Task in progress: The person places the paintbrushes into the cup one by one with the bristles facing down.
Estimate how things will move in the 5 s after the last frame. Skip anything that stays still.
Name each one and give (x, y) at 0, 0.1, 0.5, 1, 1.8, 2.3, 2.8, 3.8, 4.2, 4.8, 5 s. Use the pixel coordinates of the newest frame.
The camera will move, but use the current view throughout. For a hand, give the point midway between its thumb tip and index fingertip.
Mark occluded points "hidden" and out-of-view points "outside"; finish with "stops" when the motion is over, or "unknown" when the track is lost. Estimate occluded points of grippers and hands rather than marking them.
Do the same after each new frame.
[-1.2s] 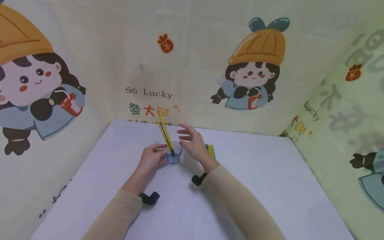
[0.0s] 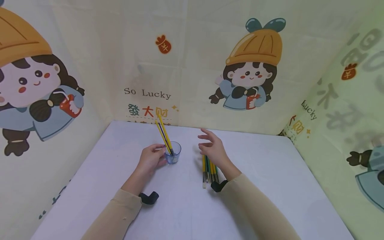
thin teal paintbrush: hidden hidden hidden (216, 165) (216, 165) (216, 165) (216, 166) (216, 158) (211, 147) (203, 137) (200, 133)
right hand: (199, 137) (201, 137) (209, 141) (214, 145) (216, 154) (216, 157) (216, 158) (215, 149) (212, 140) (204, 129) (201, 125)

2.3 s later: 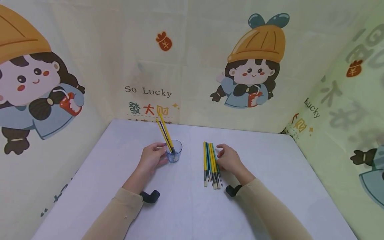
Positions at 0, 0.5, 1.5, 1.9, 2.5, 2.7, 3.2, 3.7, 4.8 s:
thin teal paintbrush: (218, 163) (218, 164) (217, 157) (213, 145) (204, 136) (201, 132) (193, 125) (187, 125) (180, 134)
right hand: (217, 155) (217, 157) (217, 148) (213, 139) (205, 128) (202, 123) (195, 118) (187, 118) (179, 128)

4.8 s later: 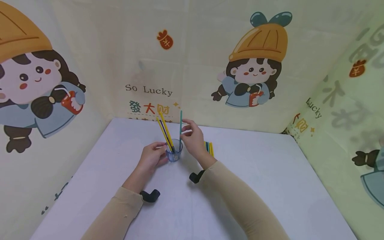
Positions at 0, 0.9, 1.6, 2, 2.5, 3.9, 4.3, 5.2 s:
thin teal paintbrush: (181, 133) (170, 133) stops
yellow paintbrush: (215, 164) (215, 164) (215, 164) (215, 164) (215, 164) (215, 164) (216, 164) (214, 156)
right hand: (179, 127) (188, 132) (199, 138) (206, 142) (212, 145) (215, 156) (215, 157) (213, 146)

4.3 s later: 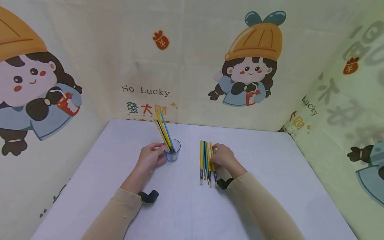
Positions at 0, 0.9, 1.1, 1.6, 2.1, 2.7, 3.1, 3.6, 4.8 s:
yellow paintbrush: (214, 163) (211, 155) (209, 151) (200, 141) (194, 128) (187, 124) (183, 127) (180, 131) (172, 132)
right hand: (213, 156) (211, 145) (208, 140) (201, 131) (196, 119) (188, 116) (183, 120) (179, 124) (191, 131)

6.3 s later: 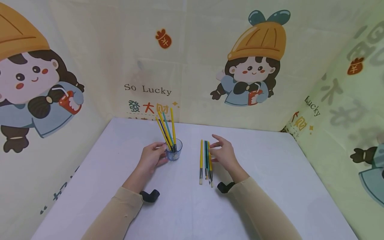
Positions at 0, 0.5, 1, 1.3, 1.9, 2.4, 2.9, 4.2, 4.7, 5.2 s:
yellow flat paintbrush: (211, 164) (211, 164) (211, 164) (211, 164) (211, 164) (212, 161) (211, 157) (200, 128) (192, 124) (185, 128)
right hand: (210, 142) (211, 148) (209, 153) (210, 153) (210, 155) (210, 153) (209, 147) (202, 120) (194, 116) (186, 121)

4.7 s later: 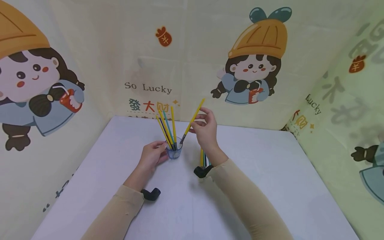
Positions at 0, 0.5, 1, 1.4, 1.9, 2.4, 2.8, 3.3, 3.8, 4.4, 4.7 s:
yellow flat paintbrush: (192, 123) (186, 127) (181, 130) (178, 128) stops
right hand: (195, 114) (187, 119) (181, 125) (182, 127) (188, 129) (195, 131) (200, 133) (205, 139) (209, 145) (209, 151) (208, 152)

